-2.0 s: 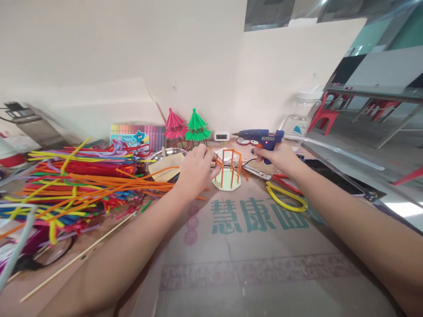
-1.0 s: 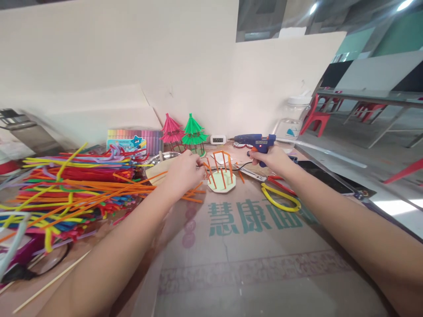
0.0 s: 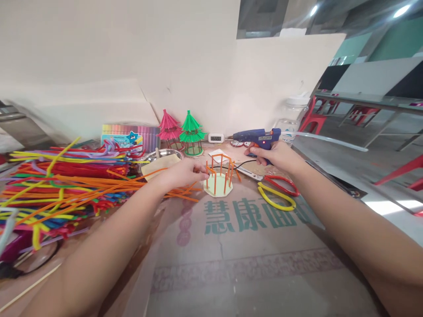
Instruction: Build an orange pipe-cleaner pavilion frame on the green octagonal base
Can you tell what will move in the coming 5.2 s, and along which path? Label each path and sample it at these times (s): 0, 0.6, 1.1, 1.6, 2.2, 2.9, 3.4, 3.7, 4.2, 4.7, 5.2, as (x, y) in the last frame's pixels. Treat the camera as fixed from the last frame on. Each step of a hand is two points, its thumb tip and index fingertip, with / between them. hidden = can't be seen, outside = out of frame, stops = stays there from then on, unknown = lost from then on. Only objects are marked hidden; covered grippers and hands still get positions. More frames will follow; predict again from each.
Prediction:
blue hot glue gun: (260, 138) (264, 146) (255, 155) (253, 156) (252, 156) (252, 158) (252, 158) (251, 158) (259, 152) stops
right hand: (248, 149)/(251, 154) (262, 157)/(254, 162) (249, 165)/(261, 174) (247, 167)/(248, 166) (245, 166)/(247, 166) (243, 167)/(246, 168) (244, 167)/(246, 168) (244, 168)/(244, 167) (254, 159)/(258, 172) (252, 161)/(267, 173) (252, 163)/(254, 165)

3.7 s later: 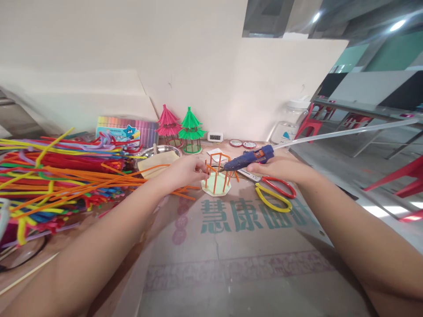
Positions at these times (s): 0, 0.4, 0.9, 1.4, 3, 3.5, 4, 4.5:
blue hot glue gun: (251, 158) (258, 153) (257, 155) (256, 155) (229, 149) (231, 148) stops
orange pipe-cleaner frame on green octagonal base: (216, 177) (215, 176) (215, 176) (215, 177) (212, 173) (213, 172) (212, 169) (213, 168)
left hand: (207, 176)/(205, 179) (206, 173)/(203, 178) (206, 174)/(203, 177) (206, 174)/(204, 177) (205, 154)/(206, 136) (203, 148)/(204, 147) (209, 153)/(205, 162) (213, 162)/(214, 163)
right hand: (243, 168)/(243, 167) (254, 159)/(257, 173) (251, 162)/(266, 174) (252, 164)/(253, 165) (228, 152)/(230, 149) (233, 155)/(234, 151) (245, 151)/(244, 155) (225, 161)/(222, 162)

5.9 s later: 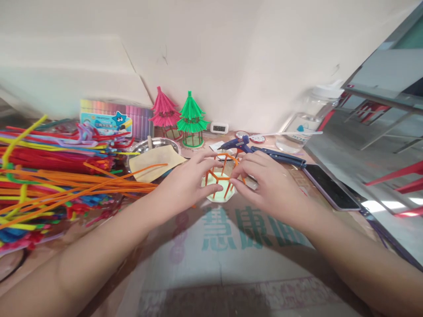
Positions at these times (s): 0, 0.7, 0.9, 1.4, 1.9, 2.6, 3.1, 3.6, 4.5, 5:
left hand: (222, 186)/(227, 168) (219, 183)/(222, 172) (220, 186)/(222, 170) (225, 183)/(225, 178) (225, 178)/(224, 177) (224, 179)/(225, 178) (224, 180)/(224, 178) (220, 190)/(222, 154) (220, 185)/(222, 177) (220, 185)/(220, 180)
right hand: (231, 179)/(234, 182) (236, 171)/(231, 171) (246, 171)/(243, 172) (226, 193)/(222, 188) (227, 189)/(222, 193) (227, 190)/(221, 193) (227, 189)/(221, 193) (241, 186)/(235, 189) (222, 177)/(218, 178) (223, 177)/(220, 181)

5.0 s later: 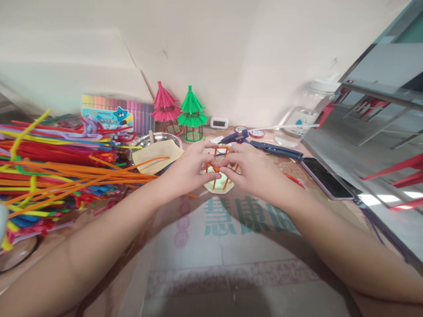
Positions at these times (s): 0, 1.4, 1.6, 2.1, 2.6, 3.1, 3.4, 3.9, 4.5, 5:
left hand: (221, 176)/(220, 170) (215, 186)/(208, 179) (214, 186)/(207, 179) (226, 165)/(230, 155) (224, 174)/(234, 164) (223, 174)/(231, 169) (224, 175)/(231, 170) (222, 168)/(224, 154) (210, 151)/(204, 158) (192, 155)/(190, 144)
right hand: (223, 167)/(220, 171) (225, 183)/(221, 182) (225, 185)/(221, 184) (223, 187)/(220, 187) (226, 190)/(220, 187) (227, 190)/(220, 188) (227, 190)/(220, 187) (227, 189)/(220, 187) (227, 189)/(220, 187) (249, 152)/(244, 156)

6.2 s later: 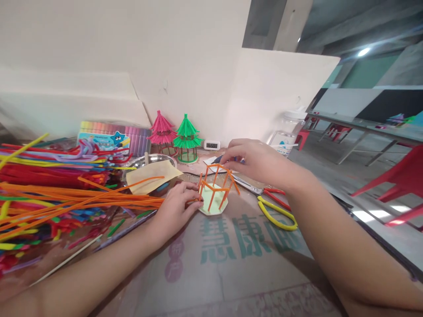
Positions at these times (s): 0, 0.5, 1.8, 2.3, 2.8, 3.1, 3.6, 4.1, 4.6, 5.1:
right hand: (225, 163)/(221, 167) (228, 171)/(224, 176) (228, 172)/(233, 171) (237, 168)/(236, 175) (235, 160)/(241, 167) (228, 174)/(234, 170) (236, 168)/(234, 171) (241, 158)/(239, 164) (238, 184)/(227, 187) (236, 180)/(238, 189)

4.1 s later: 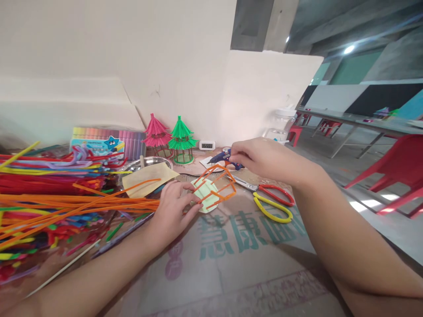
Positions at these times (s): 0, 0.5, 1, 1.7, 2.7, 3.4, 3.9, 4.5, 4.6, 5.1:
right hand: (234, 157)/(233, 163) (233, 182)/(222, 185) (230, 178)/(233, 186) (228, 186)/(225, 189) (254, 154)/(259, 158) (254, 157)/(251, 164) (235, 178)/(237, 185) (243, 164)/(246, 170) (251, 154)/(253, 161) (244, 160)/(252, 166)

